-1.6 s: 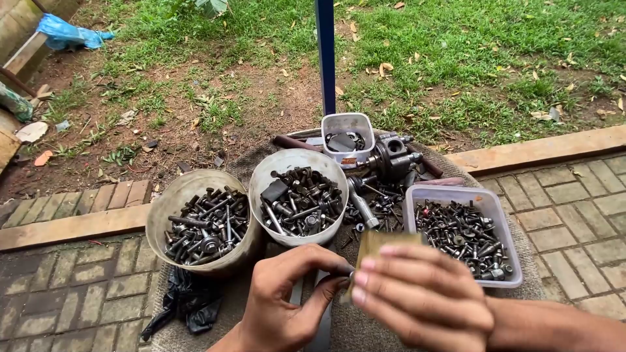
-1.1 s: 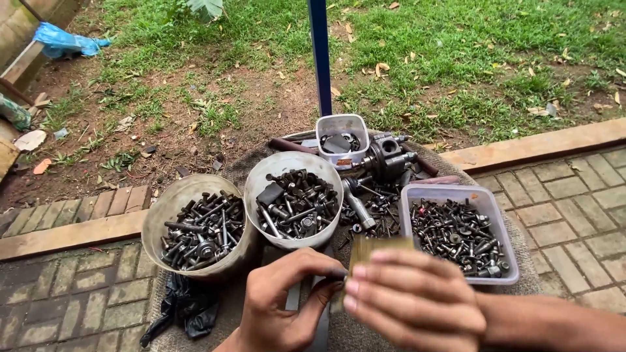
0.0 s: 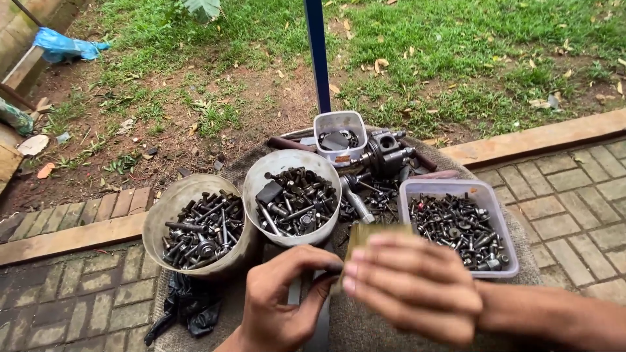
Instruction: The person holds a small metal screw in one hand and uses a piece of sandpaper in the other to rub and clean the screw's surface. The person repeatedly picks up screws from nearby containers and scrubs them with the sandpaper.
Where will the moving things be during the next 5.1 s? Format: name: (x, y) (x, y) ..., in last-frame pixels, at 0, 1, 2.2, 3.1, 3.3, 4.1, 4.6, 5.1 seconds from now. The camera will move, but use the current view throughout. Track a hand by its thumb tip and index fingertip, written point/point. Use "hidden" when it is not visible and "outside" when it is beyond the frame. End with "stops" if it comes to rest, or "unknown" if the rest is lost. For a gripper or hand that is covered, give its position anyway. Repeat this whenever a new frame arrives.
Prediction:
yellow-backed sandpaper sheet: (378, 250) (373, 268) (377, 255) (380, 247) (380, 248) (378, 259) (383, 247) (377, 267)
right hand: (379, 309)/(345, 286) (362, 314)/(340, 314) (381, 319)/(346, 298) (383, 305)/(346, 286) (375, 305)/(348, 287) (380, 325)/(345, 300) (376, 302)/(349, 285) (358, 313)/(341, 312)

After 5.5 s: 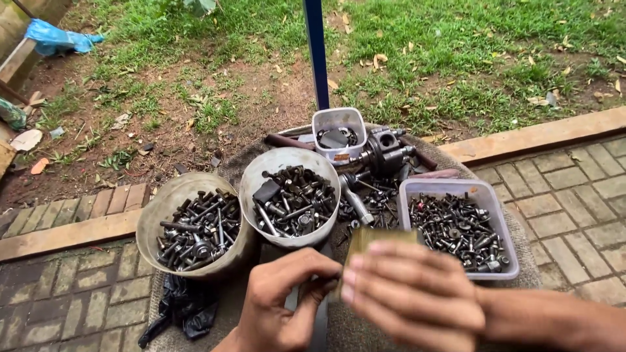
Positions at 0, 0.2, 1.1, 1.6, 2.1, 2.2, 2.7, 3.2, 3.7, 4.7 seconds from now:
yellow-backed sandpaper sheet: (380, 254) (388, 211) (380, 251) (385, 252) (386, 245) (388, 250) (386, 242) (386, 252) (390, 241) (384, 234)
right hand: (364, 317)/(342, 305) (393, 253)/(369, 238) (378, 302)/(344, 285) (386, 309)/(348, 289) (383, 299)/(347, 286) (427, 310)/(356, 296) (384, 299)/(347, 283) (395, 351)/(349, 298) (386, 303)/(350, 283) (398, 271)/(364, 261)

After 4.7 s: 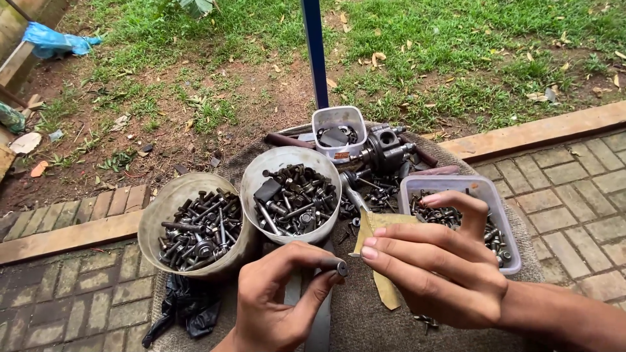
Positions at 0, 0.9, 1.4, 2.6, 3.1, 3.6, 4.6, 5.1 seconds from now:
small cylindrical metal screw: (333, 265) (331, 257) (345, 270) (343, 278) stops
yellow-backed sandpaper sheet: (384, 231) (353, 218) (359, 221) (371, 221) (371, 221) (373, 221) (374, 226) (373, 216)
left hand: (338, 271)/(337, 266) (340, 265)/(341, 259) (349, 280)/(345, 274) (345, 282)/(343, 287) (345, 282)/(343, 290) (344, 285)/(345, 292) (345, 282)/(340, 285) (343, 278)/(341, 280)
right hand: (399, 267)/(365, 258) (368, 236)/(358, 231) (376, 272)/(361, 258) (381, 300)/(358, 278) (378, 302)/(357, 279) (379, 301)/(356, 282) (387, 301)/(357, 286) (380, 291)/(355, 272)

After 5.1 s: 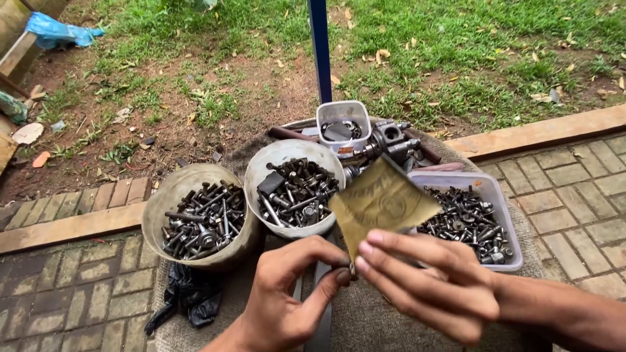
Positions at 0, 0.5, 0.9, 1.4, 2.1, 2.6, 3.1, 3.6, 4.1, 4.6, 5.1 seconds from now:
small cylindrical metal screw: (345, 268) (344, 272) (345, 273) (349, 282) (340, 270) (342, 261) (343, 269) (345, 274) (347, 268) (342, 271) (337, 275)
yellow-backed sandpaper sheet: (379, 208) (377, 218) (377, 215) (381, 214) (374, 222) (378, 208) (376, 219) (377, 221) (377, 208) (371, 223) (368, 231)
left hand: (347, 270)/(345, 271) (344, 273)/(343, 277) (346, 274)/(344, 277) (350, 283)/(352, 284) (343, 272)/(343, 273) (345, 267)/(346, 263) (346, 274)/(343, 270) (350, 277)/(343, 279) (349, 271)/(352, 277) (346, 274)/(343, 283) (347, 280)/(354, 274)
right hand: (385, 283)/(360, 263) (387, 288)/(362, 275) (385, 288)/(361, 273) (398, 299)/(364, 273) (413, 289)/(365, 276) (394, 292)/(359, 266) (392, 284)/(369, 270) (395, 299)/(363, 279) (390, 286)/(360, 264) (393, 293)/(367, 274) (390, 290)/(362, 286)

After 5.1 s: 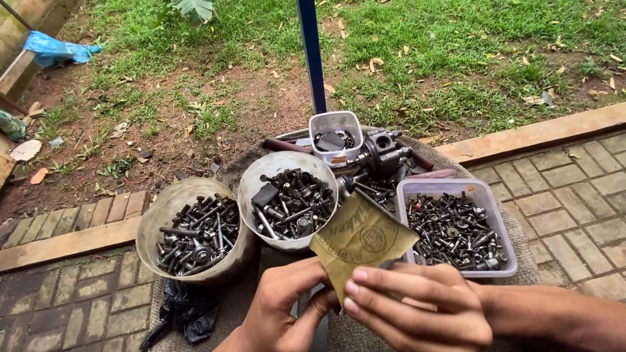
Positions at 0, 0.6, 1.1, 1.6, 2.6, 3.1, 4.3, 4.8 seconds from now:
small cylindrical metal screw: (331, 286) (332, 284) (331, 283) (340, 278) (329, 261) (332, 259) (326, 263) (326, 262)
yellow-backed sandpaper sheet: (361, 242) (364, 237) (363, 237) (368, 220) (365, 240) (368, 265) (347, 254) (378, 255)
left hand: (340, 292)/(348, 285) (337, 289)/(335, 301) (336, 284)/(340, 289) (339, 278)/(337, 281) (334, 268)/(335, 261) stops
right hand: (383, 301)/(356, 297) (383, 304)/(358, 295) (390, 294)/(365, 286) (383, 297)/(354, 278) (374, 236)/(362, 221) (359, 272)/(363, 230) (366, 269)/(353, 255) (369, 287)/(344, 269)

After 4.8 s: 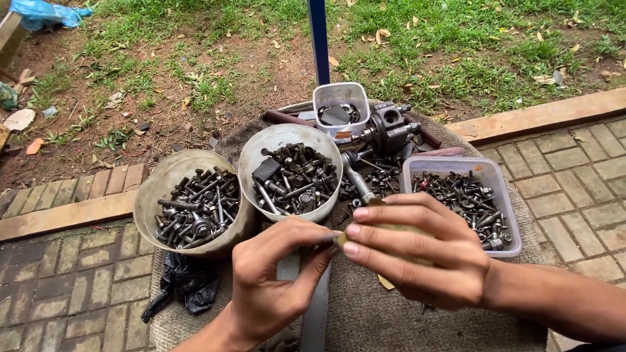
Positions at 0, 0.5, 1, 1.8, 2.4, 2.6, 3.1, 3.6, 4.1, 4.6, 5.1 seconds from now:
small cylindrical metal screw: (329, 239) (332, 253) (333, 251) (332, 248) (335, 247) (335, 248) (332, 251) (335, 252) (330, 251) (333, 248) (334, 254)
yellow-backed sandpaper sheet: (383, 233) (385, 242) (388, 243) (387, 239) (391, 230) (392, 231) (387, 244) (382, 256) (386, 243) (387, 236) (383, 255)
left hand: (334, 245)/(335, 238) (334, 251)/(340, 248) stops
right hand: (373, 265)/(348, 246) (366, 278)/(346, 267) (368, 276)/(347, 265) (364, 273)/(346, 261) (389, 276)/(351, 250) (391, 275)/(350, 250) (367, 276)/(346, 268) (372, 296)/(344, 281) (386, 293)/(346, 262) (389, 287)/(350, 258) (367, 292)/(342, 280)

